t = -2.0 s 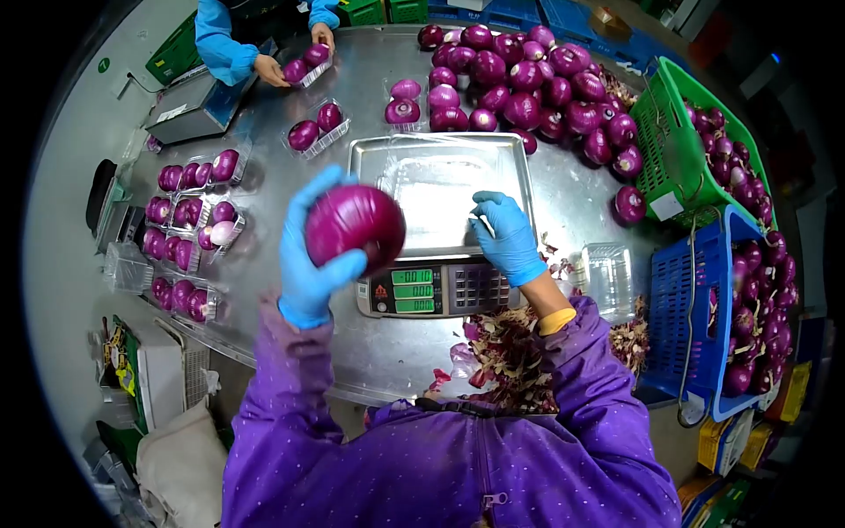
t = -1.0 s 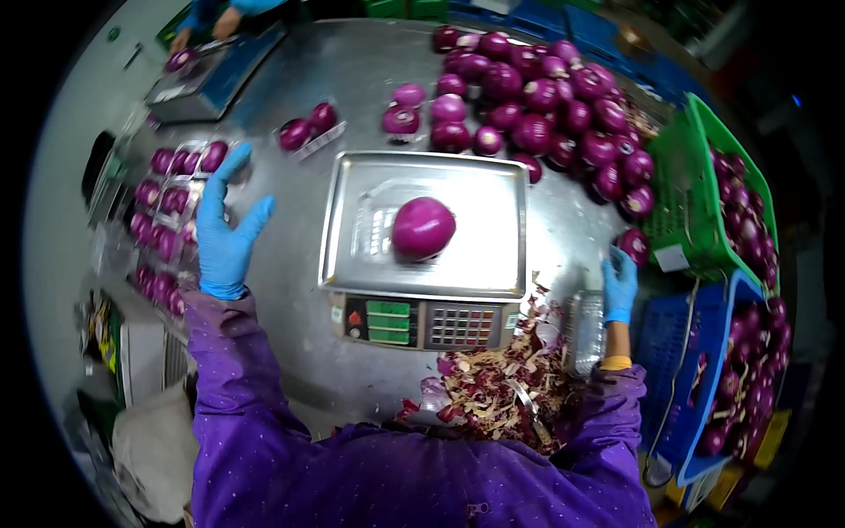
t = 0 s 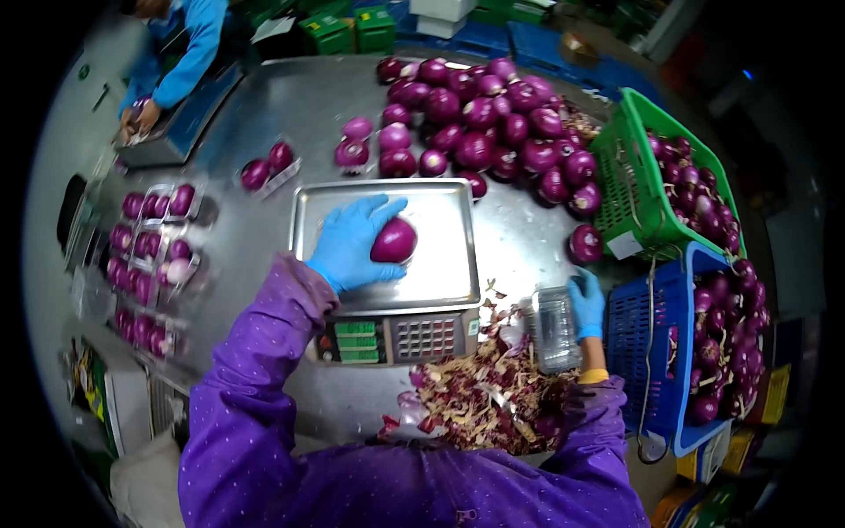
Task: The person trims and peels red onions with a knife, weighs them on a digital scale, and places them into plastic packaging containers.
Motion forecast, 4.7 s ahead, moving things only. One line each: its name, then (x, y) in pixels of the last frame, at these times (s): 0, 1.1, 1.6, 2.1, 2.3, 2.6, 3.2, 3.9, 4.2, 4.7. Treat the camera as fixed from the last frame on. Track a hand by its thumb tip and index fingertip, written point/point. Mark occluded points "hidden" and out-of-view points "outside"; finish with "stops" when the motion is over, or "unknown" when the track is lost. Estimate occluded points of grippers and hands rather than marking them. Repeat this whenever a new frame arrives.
red onion: (392, 240) (232, 275) stops
clear plastic tray: (385, 251) (244, 287) stops
red onion: (584, 244) (580, 237) (619, 324) (610, 382) (624, 364) (518, 283) (394, 259) stops
clear plastic tray: hidden hidden hidden (571, 319) (554, 318) (391, 258) (394, 268) stops
left hand: (398, 272)/(400, 202) (240, 273)/(213, 262) (553, 377)/(562, 348) (547, 363)/(554, 362) (534, 369)/(546, 366) (422, 306)/(428, 301) (267, 338)/(253, 324) (273, 268)/(262, 251) (277, 281)/(271, 265) (301, 291)/(294, 272)
right hand: (569, 283)/(577, 268) (566, 248)/(589, 220) (629, 327)/(635, 304) (619, 384)/(628, 361) (634, 373)/(644, 343) (501, 309)/(532, 236) (442, 258)/(451, 212) (572, 274)/(580, 260) (572, 218)/(597, 198) (564, 173)/(586, 148)

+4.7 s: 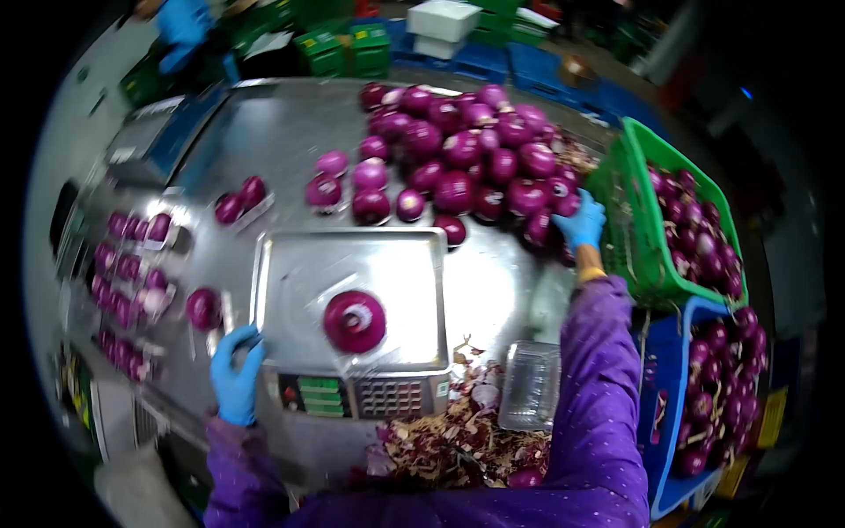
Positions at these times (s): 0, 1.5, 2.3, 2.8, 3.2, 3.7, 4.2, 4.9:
red onion: (354, 321) (363, 341) (329, 365) (228, 436) (222, 397) (208, 282) (204, 289) (204, 289)
clear plastic tray: (354, 330) (344, 321) (312, 342) (216, 425) (210, 388) (198, 279) (193, 285) (193, 285)
red onion: (565, 201) (327, 285) (286, 314) (197, 408) (190, 378) (182, 272) stops
clear plastic tray: hidden hidden hidden hidden hidden (538, 379) (530, 389) (284, 301)
stack of clear plastic trays: (531, 385) (531, 385) (531, 385) (531, 385) (531, 385) (535, 387) (555, 380) (555, 380)
left hand: (257, 351)/(250, 330) (361, 355)/(340, 318) (307, 358)/(281, 315) (224, 433)/(193, 423) (237, 398)/(192, 379) (211, 273)/(179, 264) (272, 331)/(258, 284) (245, 284)/(231, 261)
right hand: (554, 217)/(581, 189) (320, 304)/(335, 250) (309, 335)/(347, 282) (202, 428)/(213, 389) (302, 397)/(303, 376) (519, 431)/(518, 423) (489, 405)/(479, 390) (449, 205)/(473, 198)

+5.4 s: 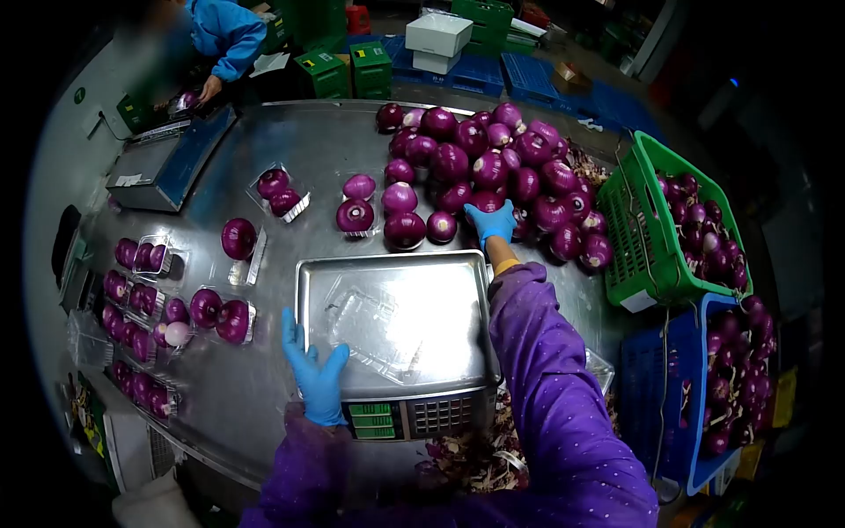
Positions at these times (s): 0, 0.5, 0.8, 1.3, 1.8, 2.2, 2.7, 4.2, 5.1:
clear plastic tray: (374, 330) (374, 330) (374, 330) (374, 330) (373, 331) (369, 329) (236, 354) (233, 408) (233, 408)
red onion: (486, 206) (453, 260) (380, 332) (360, 342) (378, 331) (377, 328) (223, 359) (223, 409) (223, 409)
clear plastic tray: hidden hidden hidden hidden hidden hidden (579, 386) (435, 356) (379, 339)
red onion: (564, 243) (564, 243) (564, 243) (564, 243) (564, 243) (564, 243) (564, 243) (564, 243) (545, 217)
stack of clear plastic trays: (598, 372) (598, 372) (598, 372) (568, 403) (564, 405) (587, 385) (584, 390) (594, 387) (594, 387)
left hand: (343, 347)/(289, 313) (356, 368)/(321, 319) (314, 377)/(267, 337) (257, 326)/(230, 283) (396, 359)/(393, 286) (384, 362)/(387, 290) (232, 372)/(199, 333) (388, 373)/(364, 318) (350, 383)/(329, 353)
right hand: (464, 206)/(509, 198) (447, 289)/(462, 218) (389, 362)/(366, 301) (574, 353)/(576, 338) (562, 362)/(563, 349) (538, 355)/(538, 344) (569, 414)/(578, 398) (498, 407)/(491, 390) (535, 229)/(567, 202)

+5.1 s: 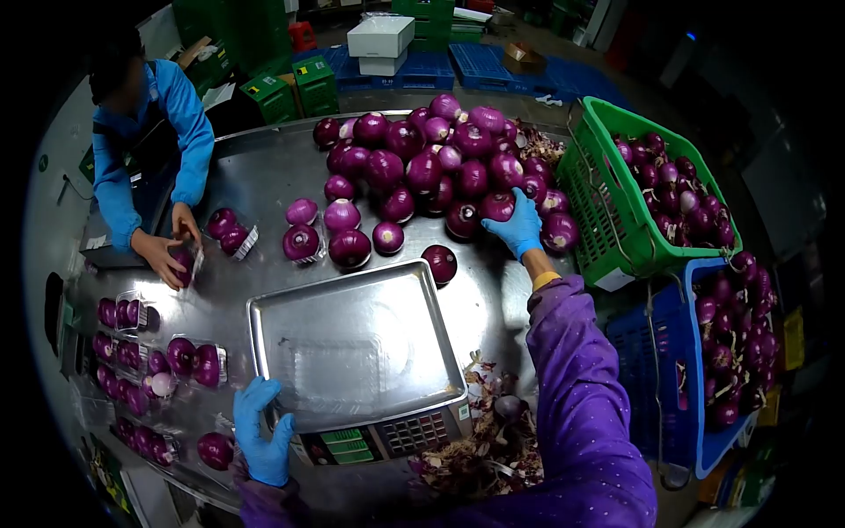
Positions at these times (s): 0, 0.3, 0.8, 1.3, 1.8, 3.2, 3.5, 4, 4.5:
clear plastic tray: (337, 366) (337, 366) (337, 366) (337, 366) (337, 366) (353, 370) (357, 365) stops
red onion: (496, 207) (500, 214) (492, 259) (316, 397) (307, 420) (347, 377) (349, 371) (343, 375) (334, 384)
red onion: (501, 203) (501, 203) (501, 203) (501, 203) (501, 203) (501, 203) (497, 206) (468, 289) (357, 341)
red onion: hidden hidden hidden (500, 267) (500, 267) (522, 229) stops
stack of clear plastic trays: (574, 383) (574, 383) (574, 383) (574, 383) (561, 388) (585, 358) stops
left hand: (297, 419)/(275, 391) (298, 427)/(276, 402) (282, 447)/(265, 424) (250, 463)/(228, 442) (207, 429)/(182, 398) (344, 412)/(340, 354) (355, 408)/(340, 347) (361, 402)/(331, 341) (355, 405)/(319, 346)
right hand: (485, 223)/(517, 187) (488, 234)/(516, 196) (484, 272)/(504, 232) (335, 411)/(314, 357) (564, 377)/(560, 369) (506, 239)/(544, 214) (476, 217)/(509, 175) (460, 317)/(474, 254) (316, 386)/(322, 294)

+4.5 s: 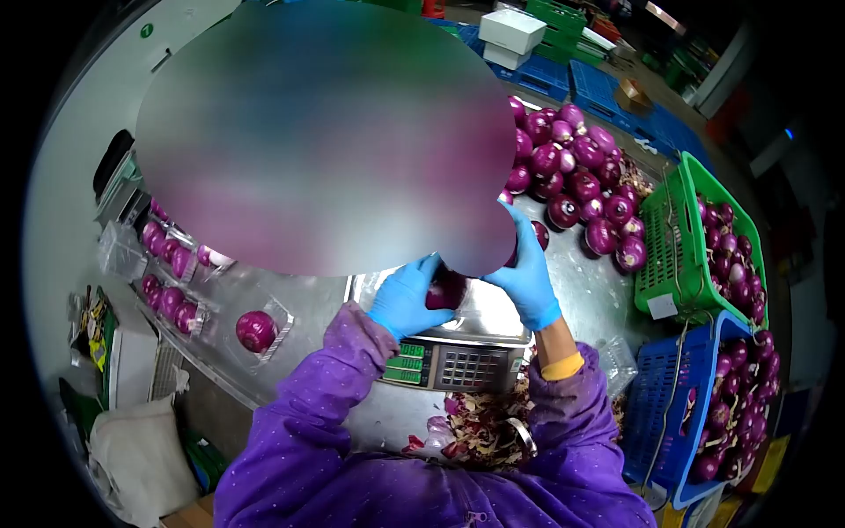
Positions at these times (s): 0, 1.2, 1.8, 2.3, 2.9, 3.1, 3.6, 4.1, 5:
clear plastic tray: (456, 290) (428, 279) (278, 401) (273, 302) (290, 221) (283, 224) stops
red onion: (444, 289) (393, 251) (248, 395) (249, 297) (268, 216) (264, 222) stops
red onion: (503, 248) (446, 284) (290, 403) (285, 300) (298, 219) stops
clear plastic tray: hidden hidden hidden hidden hidden (603, 381) (604, 383) (608, 384) (447, 287)
stack of clear plastic trays: (615, 366) (615, 366) (615, 366) (615, 366) (615, 366) (598, 385) (597, 386) (603, 386) hidden
left hand: (453, 314)/(443, 253) (405, 272)/(394, 231) (250, 399)/(221, 375) (247, 295)/(225, 279) (280, 205)/(262, 183) (348, 189)/(341, 157) (504, 374)/(510, 335) (606, 387)/(589, 370) (402, 265)/(388, 235)
right hand: (465, 268)/(490, 204) (485, 300)/(479, 294) (291, 419)/(297, 404) (279, 298)/(288, 298) (565, 358)/(588, 341) (572, 414)/(576, 409) (584, 404)/(591, 405) (607, 407)/(613, 401) (592, 234)/(620, 228)

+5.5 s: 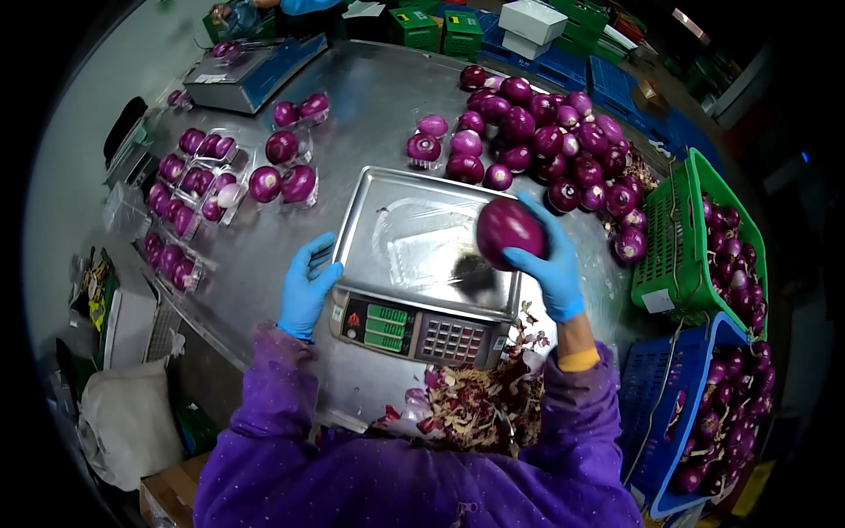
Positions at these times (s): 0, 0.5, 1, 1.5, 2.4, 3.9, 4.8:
clear plastic tray: (436, 260) (436, 260) (436, 260) (440, 240) (273, 269) hidden (262, 273)
red onion: (510, 234) (444, 247) (444, 247) (454, 238) (265, 261) hidden (257, 261)
clear plastic tray: hidden hidden hidden hidden (593, 367) (436, 255) (436, 255)
red onion: (630, 246) (630, 246) (630, 246) (630, 246) (630, 246) (619, 252) (440, 245)
left hand: (338, 267)/(329, 238) (253, 280)/(244, 256) (440, 216)/(437, 162) (456, 269)/(469, 208) (278, 264)/(250, 241) (345, 229)/(343, 191) (256, 271)/(249, 238)
right hand: (506, 254)/(523, 199) (505, 254)/(533, 210) (621, 396)/(622, 387) (598, 379)/(598, 373) (567, 392)/(576, 396) (605, 258)/(634, 240) (566, 248)/(578, 224)

